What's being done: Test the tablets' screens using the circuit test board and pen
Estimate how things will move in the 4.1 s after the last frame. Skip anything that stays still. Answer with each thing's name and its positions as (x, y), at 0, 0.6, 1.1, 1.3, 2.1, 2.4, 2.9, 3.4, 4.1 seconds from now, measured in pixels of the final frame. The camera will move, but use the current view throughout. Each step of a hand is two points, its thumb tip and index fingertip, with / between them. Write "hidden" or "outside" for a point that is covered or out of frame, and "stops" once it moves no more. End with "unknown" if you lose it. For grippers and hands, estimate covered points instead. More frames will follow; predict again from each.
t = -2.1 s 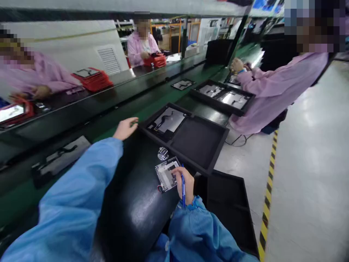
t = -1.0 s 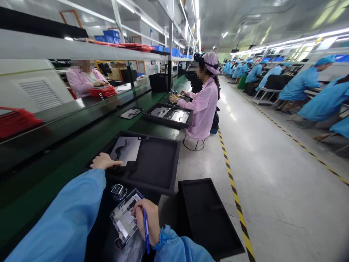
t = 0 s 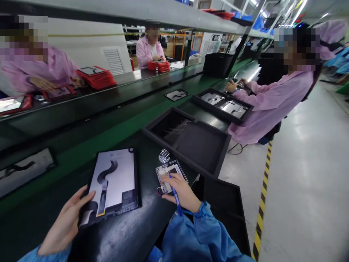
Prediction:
blue pen: (176, 195) (161, 204) (150, 202) (149, 203) (136, 175) (146, 177) (159, 182) (170, 190) (170, 189)
tablet screen with ribbon cable: (113, 182) (118, 191) (116, 189) (116, 189) (116, 193) (113, 193) (120, 193) (127, 186) (128, 185)
left hand: (98, 184)/(91, 178) (115, 207)/(111, 188) (119, 207)/(114, 186) (119, 207)/(114, 186) (116, 201)/(113, 181) (126, 187)/(127, 187) (138, 190)/(140, 186) (151, 185)/(152, 184) (151, 188)/(152, 187)
right hand: (162, 197)/(161, 182) (140, 195)/(142, 196) (131, 202)/(140, 207) (131, 204)/(139, 208) (120, 171)/(123, 169) (122, 180)/(128, 176) (138, 182)/(142, 176) (159, 177)/(156, 176) (158, 179)/(155, 179)

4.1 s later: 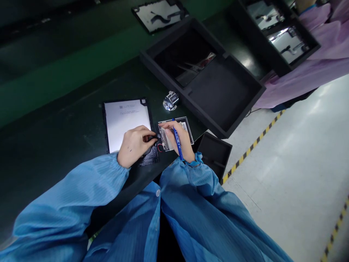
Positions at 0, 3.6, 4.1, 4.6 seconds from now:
blue pen: (178, 142) (183, 134) (190, 140) (146, 144)
tablet screen with ribbon cable: (129, 131) hidden (122, 130) (120, 130)
circuit test board: (175, 134) (173, 135) (168, 137) (155, 141)
right hand: (165, 129)/(162, 128) (181, 124)/(178, 128) (180, 119)/(174, 120) (133, 138)/(149, 104)

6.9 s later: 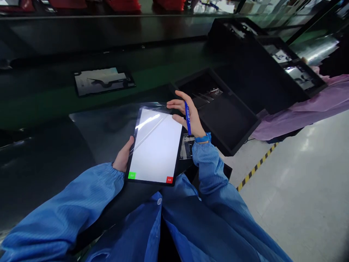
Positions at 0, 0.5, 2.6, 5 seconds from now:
blue pen: (188, 119) (184, 114) (197, 147) (204, 156)
tablet screen with ribbon cable: (156, 146) (154, 147) (146, 138) (112, 76)
right hand: (173, 116)/(173, 93) (175, 101)/(168, 98) (192, 137)/(188, 138) (201, 144)/(200, 142)

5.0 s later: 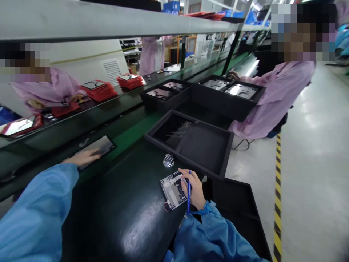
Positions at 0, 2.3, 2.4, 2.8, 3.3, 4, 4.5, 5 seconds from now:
blue pen: (189, 193) hidden outside (253, 150) (183, 107) (182, 98) (208, 119) (232, 184)
circuit test board: (174, 189) (178, 200) stops
black foam tray: (190, 142) hidden (247, 206) stops
stack of black trays holding screens: (165, 96) (165, 96) (165, 96) (159, 102) (154, 103) (150, 105) (165, 108) (200, 126)

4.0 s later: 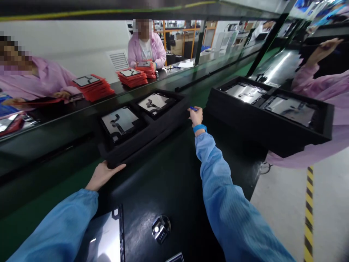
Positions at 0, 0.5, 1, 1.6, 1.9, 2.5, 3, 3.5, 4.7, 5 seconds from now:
blue pen: (193, 109) (232, 158) outside outside outside outside outside outside outside outside
tablet screen with ribbon cable: (104, 239) (104, 239) (104, 239) outside outside outside outside outside outside outside
circuit test board: (176, 258) (176, 258) (176, 258) (173, 257) (167, 261) outside outside outside outside outside
stack of black trays holding screens: (142, 124) (162, 140) (223, 188) (199, 212) stops
left hand: (125, 164)/(117, 162) (127, 183)/(121, 174) (155, 167)/(152, 154) outside/(57, 260) outside outside outside outside outside outside
right hand: (189, 109)/(194, 108) (222, 150)/(228, 146) outside outside outside outside outside outside outside outside

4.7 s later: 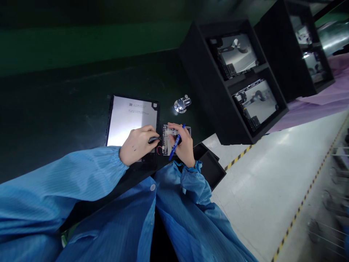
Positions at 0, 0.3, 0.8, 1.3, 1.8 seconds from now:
blue pen: (176, 143) (176, 144) (172, 142) (192, 161) (155, 171)
left hand: (159, 138)/(160, 138) (159, 137)/(161, 138) (159, 137)/(161, 137) (132, 167)/(117, 129) (134, 168)/(117, 129)
right hand: (171, 135)/(168, 129) (171, 135)/(167, 129) (163, 135)/(167, 125) (182, 144)/(178, 140) (133, 154)/(142, 164)

